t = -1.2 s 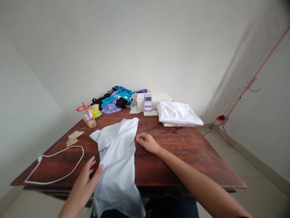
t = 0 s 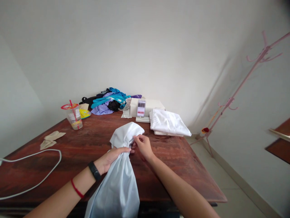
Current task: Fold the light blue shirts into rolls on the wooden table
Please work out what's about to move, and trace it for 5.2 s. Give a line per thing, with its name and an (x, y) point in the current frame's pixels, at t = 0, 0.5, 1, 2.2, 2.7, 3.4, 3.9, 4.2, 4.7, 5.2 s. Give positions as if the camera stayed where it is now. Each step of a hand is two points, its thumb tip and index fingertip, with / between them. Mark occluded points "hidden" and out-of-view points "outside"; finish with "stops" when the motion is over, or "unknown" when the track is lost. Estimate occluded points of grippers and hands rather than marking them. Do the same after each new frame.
light blue shirt: (120, 170) (111, 180) (111, 181) (108, 175) (112, 175) (104, 180) (86, 150) (92, 133) (86, 127) (87, 129)
left hand: (131, 148)/(132, 152) (125, 164)/(124, 170) (119, 152)/(121, 132) (130, 146)/(132, 144) (126, 148)/(127, 141) (120, 150)/(120, 138) (109, 109)/(102, 105) (112, 105)/(102, 105) (110, 113)/(105, 111) (110, 112)/(103, 112)
right hand: (134, 136)/(133, 141) (123, 159)/(122, 138) (132, 150)/(132, 150) (125, 165)/(125, 133) (127, 158)/(127, 153) (125, 152)/(121, 150) (121, 154)/(117, 152) (118, 158)/(115, 154) (119, 159)/(115, 155) (122, 149)/(117, 153)

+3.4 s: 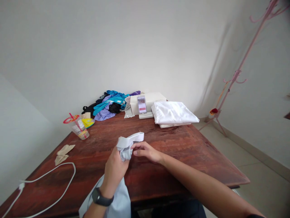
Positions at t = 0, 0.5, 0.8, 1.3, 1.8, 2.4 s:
light blue shirt: (119, 185) (96, 159) (99, 141) (92, 136) (94, 137) (95, 135)
left hand: (128, 152)/(126, 141) (108, 114)/(101, 111) (112, 109)/(102, 111) (112, 117)/(107, 116) (112, 115)/(105, 117) (117, 113)/(110, 107)
right hand: (133, 154)/(128, 153) (129, 157)/(125, 155) (128, 161)/(125, 157) (129, 162)/(125, 158) (130, 151)/(127, 155) (131, 148)/(128, 153)

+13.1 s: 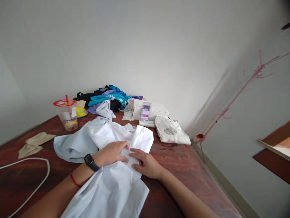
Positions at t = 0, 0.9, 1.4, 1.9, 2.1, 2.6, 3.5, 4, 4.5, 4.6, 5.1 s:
white collared shirt: (116, 173) (114, 176) (116, 176) (117, 177) (116, 178) (116, 178) (117, 181) (118, 181) (113, 176) stops
left hand: (128, 159)/(130, 150) (126, 155)/(131, 150) (127, 151)/(129, 150) (133, 151)/(131, 156) (133, 150)/(133, 154) (134, 151)/(129, 158) (142, 173)/(148, 172) (140, 164)/(142, 153) (116, 131)/(120, 129) (104, 120)/(103, 115) (112, 135)/(109, 122)
right hand: (133, 167)/(127, 155) (132, 166)/(131, 157) (142, 149)/(147, 159) (138, 154)/(137, 152) (137, 158)/(134, 154) (134, 167)/(135, 165) (136, 168)/(132, 159) (141, 150)/(136, 155) unknown

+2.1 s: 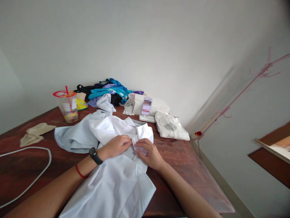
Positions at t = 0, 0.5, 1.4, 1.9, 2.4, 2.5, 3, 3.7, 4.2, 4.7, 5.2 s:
white collared shirt: (116, 168) (116, 169) (117, 172) (118, 172) (114, 167) (113, 167) (112, 167) (119, 167) (123, 171) (128, 166) (133, 164)
left hand: (133, 143)/(133, 148) (134, 144)/(129, 151) (142, 165)/(147, 164) (139, 156)/(141, 147) (117, 124)/(120, 122) (104, 113)/(103, 108) (112, 128)/(110, 115) (109, 126)/(111, 117) (134, 154)/(133, 153) (128, 148)/(131, 136) (122, 126)/(123, 124)
right hand: (137, 151)/(134, 147) (133, 160)/(135, 158) (135, 160)/(132, 152) (141, 143)/(136, 148) unknown

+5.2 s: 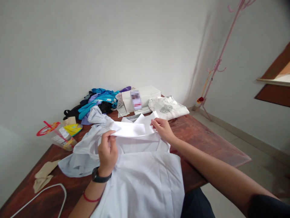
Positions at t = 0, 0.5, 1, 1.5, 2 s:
white collared shirt: (138, 165) (136, 167) (134, 166) (137, 165) (150, 166)
left hand: (113, 135)/(114, 132) (93, 140)/(74, 128) (88, 129)/(66, 124) (112, 133)/(112, 124) (139, 151)/(148, 142)
right hand: (152, 120)/(151, 126) (146, 132)/(147, 125) (144, 133)/(142, 132) (146, 134)/(144, 132) (150, 131)/(143, 134)

